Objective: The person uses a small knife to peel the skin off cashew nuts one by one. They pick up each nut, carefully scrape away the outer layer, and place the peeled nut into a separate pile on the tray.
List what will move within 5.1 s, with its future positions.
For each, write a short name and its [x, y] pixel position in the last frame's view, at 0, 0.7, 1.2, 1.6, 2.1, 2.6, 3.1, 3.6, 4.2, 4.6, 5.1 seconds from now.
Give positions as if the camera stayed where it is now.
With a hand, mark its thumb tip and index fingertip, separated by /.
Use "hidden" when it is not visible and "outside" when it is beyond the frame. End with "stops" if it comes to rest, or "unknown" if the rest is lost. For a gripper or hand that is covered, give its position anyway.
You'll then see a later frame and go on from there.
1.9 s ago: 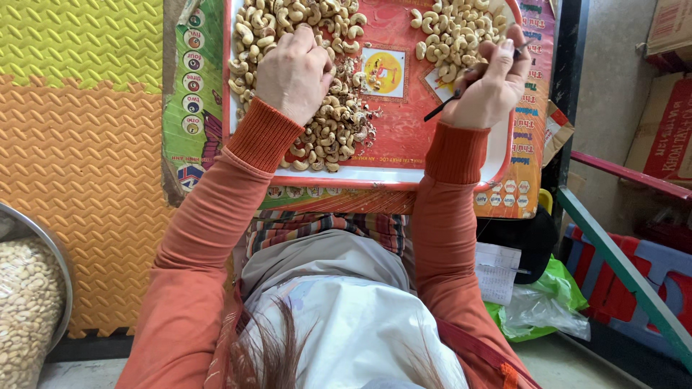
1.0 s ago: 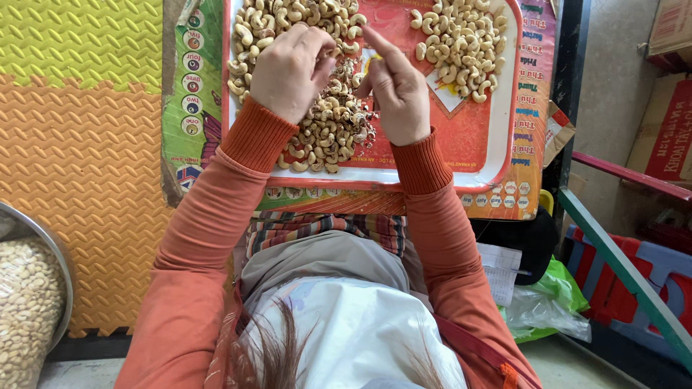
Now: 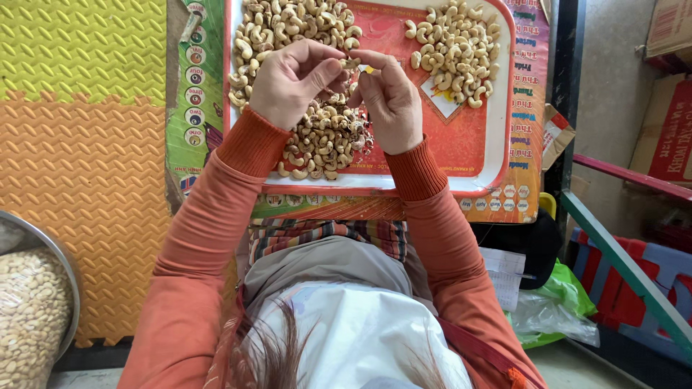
small black-handled knife: [365, 75] [370, 91] [368, 90] [376, 94] [381, 101] [374, 95] [368, 89] [371, 92] [373, 96] [373, 99] [425, 93]
cashew nut: [350, 64] [346, 61] [346, 61] [348, 62] [348, 64] [349, 62] [348, 61] [348, 62] [349, 64] [345, 59] [401, 47]
left hand: [339, 65]/[343, 60] [343, 73]/[348, 47] [343, 74]/[346, 49] [342, 74]/[347, 54] [344, 76]/[347, 60] [344, 76]/[349, 56] [343, 76]/[348, 46] [342, 75]/[351, 48] [342, 76]/[351, 50] [338, 69]/[349, 46] [333, 53]/[327, 54]
right hand: [363, 75]/[352, 58] [357, 82]/[359, 47] [358, 81]/[358, 51] [358, 79]/[358, 51] [357, 77]/[360, 51] [360, 80]/[361, 50] [360, 82]/[360, 48] [365, 81]/[359, 54] [357, 82]/[359, 56] [362, 85]/[359, 57] [415, 53]/[411, 57]

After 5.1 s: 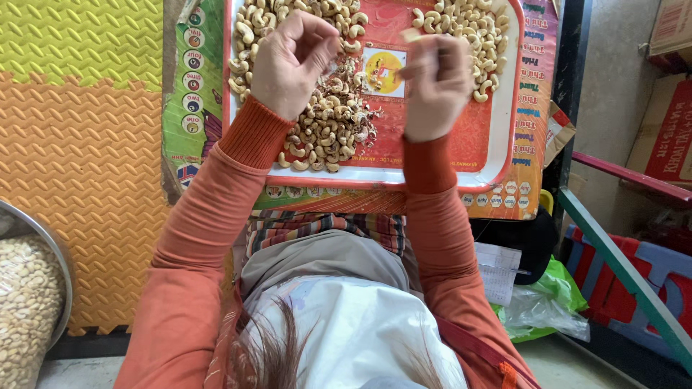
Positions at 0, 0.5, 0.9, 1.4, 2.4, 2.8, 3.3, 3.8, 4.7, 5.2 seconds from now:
small black-handled knife: [433, 84] [473, 81] [448, 80] hidden hidden hidden hidden [377, 86] [389, 92] [391, 94]
cashew nut: hidden hidden hidden [340, 51] [346, 51] [345, 46] [354, 51] stops
left hand: [340, 39]/[334, 40] [337, 46]/[341, 40] [338, 66]/[358, 51] [342, 60]/[337, 34] [348, 56]/[343, 39] [348, 56]/[343, 39] [345, 56]/[342, 29] [351, 60]/[342, 27] [349, 61]/[339, 39] [352, 63]/[336, 45]
right hand: [426, 42]/[421, 46] [504, 48]/[508, 38] [464, 42]/[469, 28] [376, 66]/[368, 34] [367, 73]/[354, 40] [363, 73]/[359, 37] [365, 70]/[363, 41] stops

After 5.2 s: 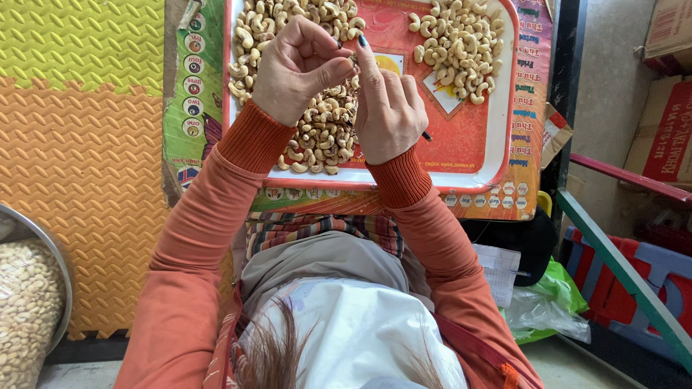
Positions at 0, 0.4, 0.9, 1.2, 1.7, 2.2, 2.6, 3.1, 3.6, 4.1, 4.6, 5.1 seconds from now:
small black-handled knife: [387, 97] [386, 98] [377, 92] [372, 88] [372, 88] [373, 88] [374, 87] [374, 86] [374, 85] [380, 92] [376, 89] [373, 86]
left hand: [349, 67]/[333, 50] [349, 63]/[328, 50] [349, 60]/[331, 51] [341, 58]/[330, 42] [349, 61]/[336, 47] [346, 61]/[331, 47] [345, 61]/[332, 48] [347, 64]/[335, 52] [347, 63]/[342, 48] [348, 64]/[337, 44] [352, 66]/[337, 52] [343, 54]/[338, 49]

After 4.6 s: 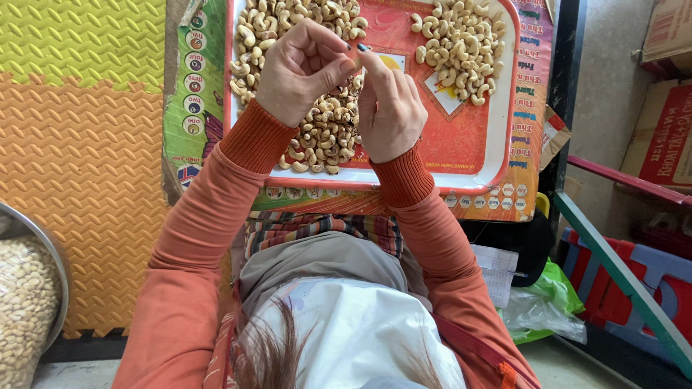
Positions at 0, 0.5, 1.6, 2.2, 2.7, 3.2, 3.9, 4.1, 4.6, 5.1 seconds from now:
left hand: [354, 65]/[340, 52] [346, 54]/[341, 49] [348, 63]/[343, 57] [344, 53]/[349, 44] [353, 69]/[346, 35] [355, 71]/[346, 41] [356, 68]/[349, 37] [352, 63]/[347, 33] [355, 72]/[350, 41] [355, 73]/[349, 40]

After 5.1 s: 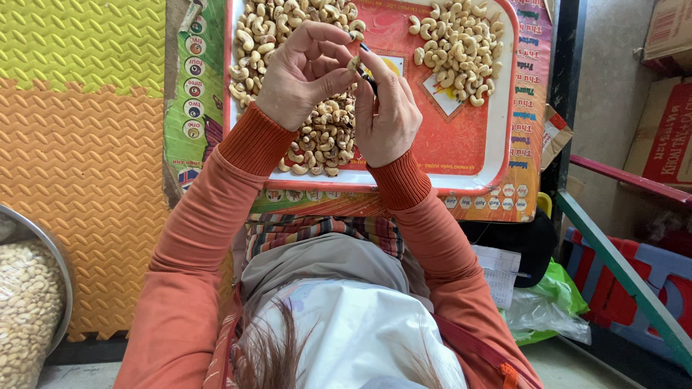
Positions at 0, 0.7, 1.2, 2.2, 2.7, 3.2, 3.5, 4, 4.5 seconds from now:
small black-handled knife: [374, 90] [379, 90] [381, 88] [412, 101] [467, 95] [421, 63] [410, 66] hidden hidden
cashew nut: [354, 64] [355, 67] [357, 67] [423, 44] hidden hidden hidden hidden hidden
left hand: [353, 75]/[346, 43] [354, 77]/[346, 52] [353, 75]/[347, 56] [335, 46]/[323, 49] [299, 30]/[299, 33] [328, 40]/[326, 36] [324, 54]/[325, 41] [306, 48]/[300, 45] [337, 52]/[344, 45]
right hand: [366, 81]/[365, 55] [372, 77]/[366, 56] [373, 78]/[365, 57] [429, 51]/[428, 53] [498, 59]/[506, 45] [410, 55]/[427, 28] [397, 65]/[417, 26] [385, 71]/[393, 33] [368, 75]/[371, 37]

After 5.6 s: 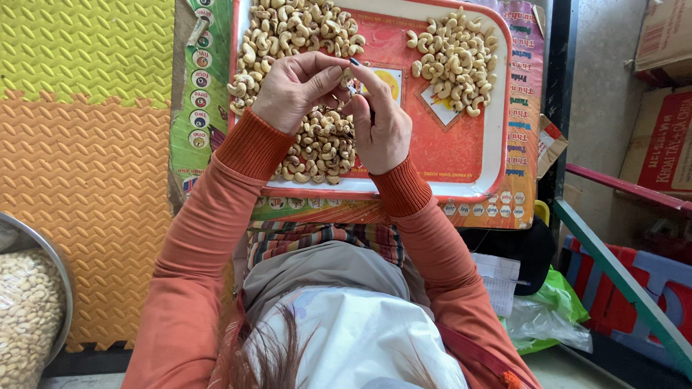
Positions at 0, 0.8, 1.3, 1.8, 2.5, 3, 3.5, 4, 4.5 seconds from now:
left hand: [339, 70]/[347, 67] [350, 88]/[359, 64] [350, 86]/[360, 58] [354, 90]/[358, 65] [355, 86]/[361, 64] [345, 81]/[359, 60] [350, 86]/[360, 66] stops
right hand: [360, 96]/[356, 70] [362, 89]/[363, 65] [366, 92]/[367, 63] [366, 91]/[366, 69] [372, 89]/[363, 68] [366, 94]/[363, 69] stops

